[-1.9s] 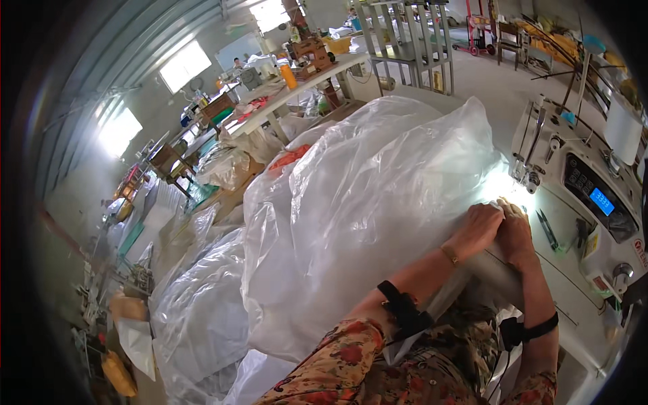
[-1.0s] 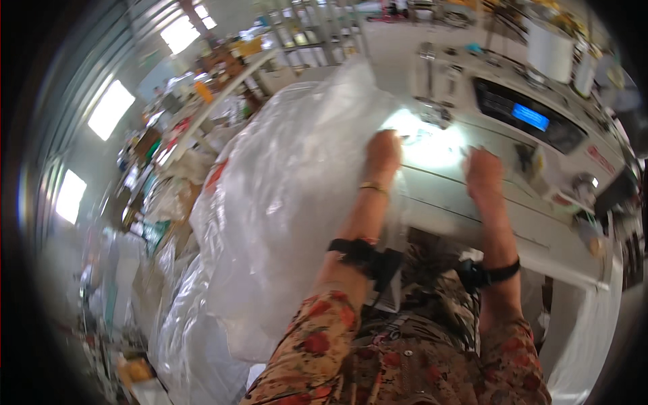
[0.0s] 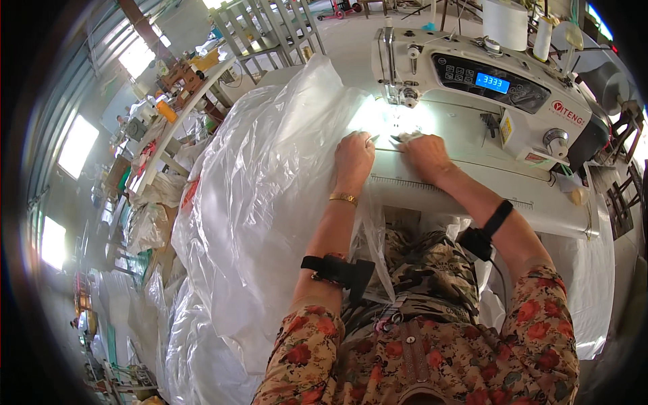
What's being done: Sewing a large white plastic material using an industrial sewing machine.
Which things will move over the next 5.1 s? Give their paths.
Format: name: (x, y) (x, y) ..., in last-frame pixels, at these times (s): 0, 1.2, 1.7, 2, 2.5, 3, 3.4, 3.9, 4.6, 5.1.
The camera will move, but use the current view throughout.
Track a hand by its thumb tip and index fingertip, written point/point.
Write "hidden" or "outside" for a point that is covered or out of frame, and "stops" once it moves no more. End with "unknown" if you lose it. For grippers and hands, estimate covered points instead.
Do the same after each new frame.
black thread snips with green tie: (400, 141) (447, 142) stops
large white woven bag with clear plastic liner: (271, 197) (292, 245) (304, 242) (288, 245) (275, 280) (201, 325) (209, 299) (204, 309) (167, 316) (220, 315)
left hand: (369, 141)/(369, 137) (307, 345)/(275, 341) (286, 358)/(275, 370) (288, 337)/(287, 336) (295, 337)/(286, 315) (206, 304)/(197, 282) (142, 334)/(139, 310) (121, 339)/(121, 315) (90, 285)/(98, 267) (104, 233)/(92, 231)
right hand: (411, 150)/(411, 154) (374, 143)/(376, 130) (385, 136)/(384, 123) (379, 135)/(381, 121) (322, 217)/(327, 187) (261, 221)/(256, 226) (294, 265)/(287, 260) (267, 256)/(266, 233) (236, 281)/(244, 292) (254, 283)/(269, 296)

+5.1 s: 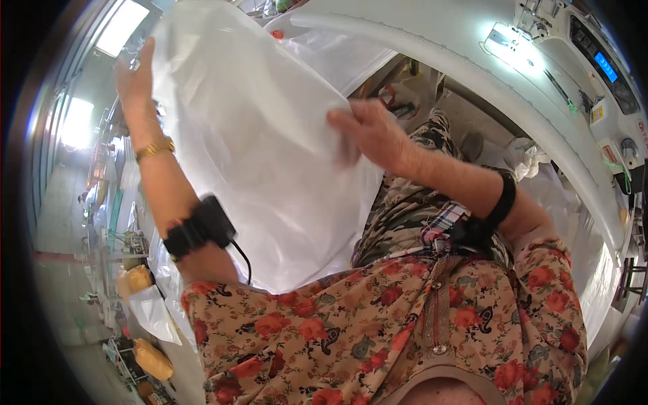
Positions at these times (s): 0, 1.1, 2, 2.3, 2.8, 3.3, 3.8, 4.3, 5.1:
large white woven bag with clear plastic liner: (258, 152) (301, 167) (283, 151) (312, 137) (322, 110) (345, 116) (391, 148) (409, 148) (442, 141)
glossy white plastic sheet: hidden hidden hidden hidden hidden hidden hidden (542, 235) (546, 256)
left hand: (146, 39)/(129, 45) (271, 52)/(280, 8) (189, 1)/outside (346, 19)/outside outside outside (443, 36)/(427, 27) (374, 20)/(363, 10) (492, 213)/(490, 205)
right hand: (326, 118)/(333, 143) (299, 93)/(312, 98) (348, 103)/(350, 120) outside/(347, 17) (334, 168)/(338, 170) (444, 47)/(448, 59) (459, 73)/(472, 67) (474, 165)/(472, 168) (520, 219)/(533, 222)

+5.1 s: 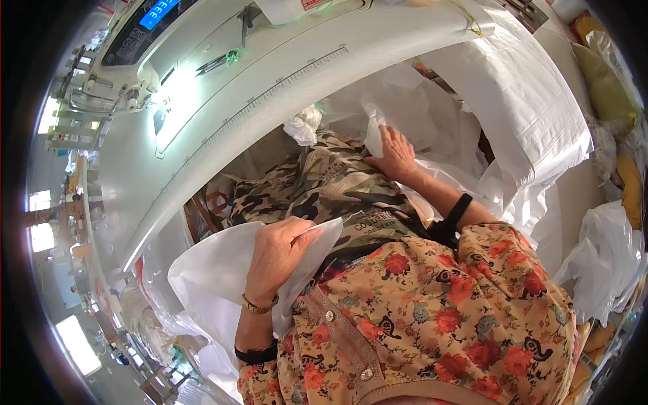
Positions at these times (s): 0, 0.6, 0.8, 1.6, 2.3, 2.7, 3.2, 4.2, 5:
large white woven bag with clear plastic liner: (218, 278) (202, 298) (210, 303) (222, 342) (243, 325) (272, 364) (306, 382) (289, 374) (278, 359)
glossy white plastic sheet: (425, 142) (419, 151) (403, 154) (201, 186) (183, 202) (141, 284) (150, 339) (175, 345) (167, 321)
left hand: (318, 233)/(310, 228) (272, 241)/(286, 221) (300, 238)/(286, 193) (163, 243)/(170, 241) (150, 320)/(138, 319) outside outside outside outside
right hand: (373, 145)/(384, 130) (495, 102)/(487, 95) (528, 114)/(515, 83) (428, 53)/(441, 25) (244, 128)/(235, 90) (159, 200)/(151, 181) (133, 238)/(124, 209) (240, 185)/(240, 169) (199, 192)/(214, 192)

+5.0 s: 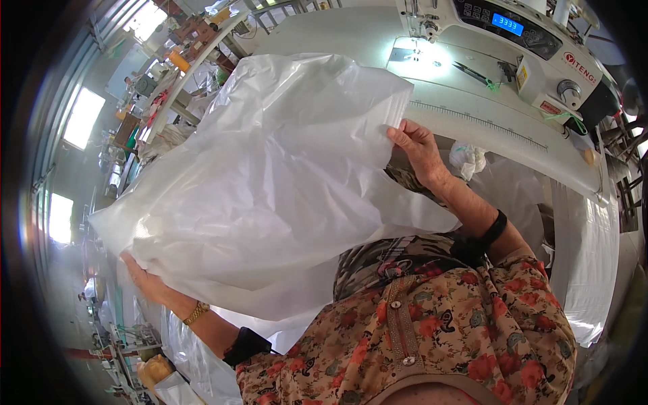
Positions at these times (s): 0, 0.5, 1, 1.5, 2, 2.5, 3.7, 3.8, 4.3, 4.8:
large white woven bag with clear plastic liner: (273, 301) (267, 284) (307, 279) (256, 274) (265, 267) (312, 245) (392, 196) (395, 194) (398, 199) (366, 190)
glossy white plastic sheet: (268, 172) (282, 152) (316, 132) (327, 138) (330, 132) (341, 102) (314, 86) (315, 81) (312, 79) (476, 151)
left hand: (135, 253)/(131, 248) (194, 246)/(189, 254) (318, 196)/(315, 166) (331, 204)/(349, 165) (388, 197)/(389, 169) (335, 167)/(316, 165) (442, 128)/(425, 119) (440, 125)/(425, 119) (454, 111)/(442, 96) (411, 63)/(394, 60)
right hand: (389, 128)/(396, 140) (353, 161)/(353, 158) (339, 219)/(333, 199) (434, 155)/(436, 123) (437, 133)/(429, 131) (444, 52)/(442, 52) (451, 143)/(438, 138) (459, 142)/(447, 148) (453, 127)/(455, 131) (451, 147)/(459, 130)

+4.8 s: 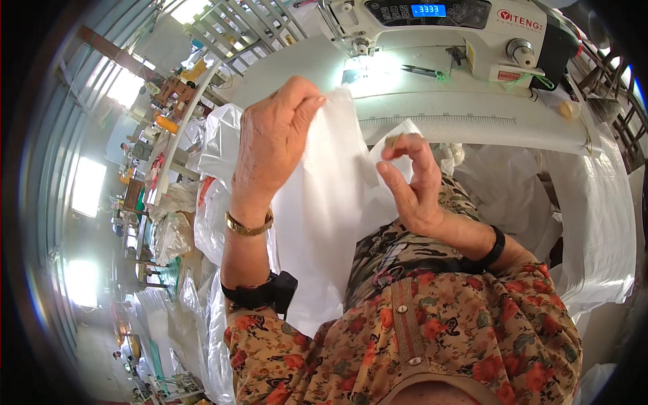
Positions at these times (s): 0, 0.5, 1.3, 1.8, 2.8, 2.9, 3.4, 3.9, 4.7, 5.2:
large white woven bag with clear plastic liner: (314, 218) (310, 206) (305, 216) (310, 212) (334, 202) (334, 199) (365, 207) (369, 199) (350, 202) (357, 180)
glossy white plastic sheet: (225, 142) (225, 142) (225, 142) (225, 142) (233, 125) (226, 126) (255, 154) (262, 145) (259, 142) (260, 124)
left hand: (323, 99)/(310, 101) (297, 83)/(292, 85) (272, 86)/(271, 91) (266, 92)/(264, 97) (297, 100)/(292, 101) (305, 96)/(303, 99) (367, 125)/(361, 129) (379, 121)/(370, 129) (380, 79)/(367, 88) (379, 68)/(362, 77)
right hand: (390, 157)/(396, 139) (352, 184)/(348, 190) (331, 185)/(331, 170) (340, 178)/(340, 183) (386, 153)/(389, 155) (394, 176)/(403, 184) (408, 161)/(410, 159) (383, 134)/(401, 159) (395, 132)/(393, 100) (385, 83)/(395, 103)

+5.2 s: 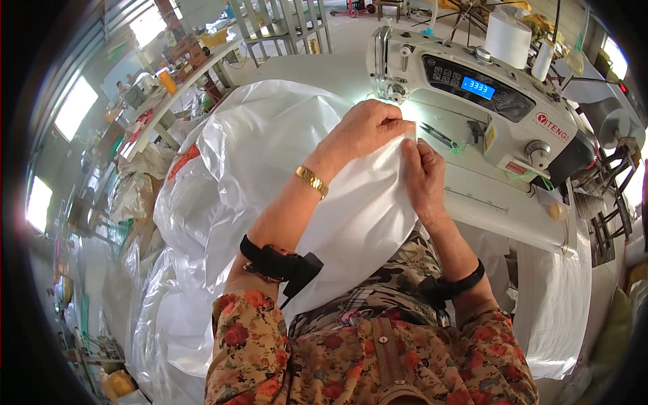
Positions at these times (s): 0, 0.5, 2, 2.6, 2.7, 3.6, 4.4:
large white woven bag with clear plastic liner: (344, 228) (346, 211) (329, 217) (333, 202) (332, 205) (332, 203) (337, 201)
glossy white plastic sheet: (268, 142) (257, 138) (264, 143) (271, 134) (269, 134) (269, 132) (268, 128)
left hand: (404, 124)/(384, 126) (399, 114)/(383, 123) (373, 155)/(376, 133) (375, 145)/(374, 130) (376, 142)/(373, 129) (373, 139)/(374, 127) (370, 135)/(372, 126)
right hand: (404, 141)/(405, 164) (400, 153)/(407, 123) (386, 141)/(386, 133) (386, 137)/(389, 137) (387, 135)/(390, 137) (390, 105)/(396, 108) (387, 105)/(395, 105)

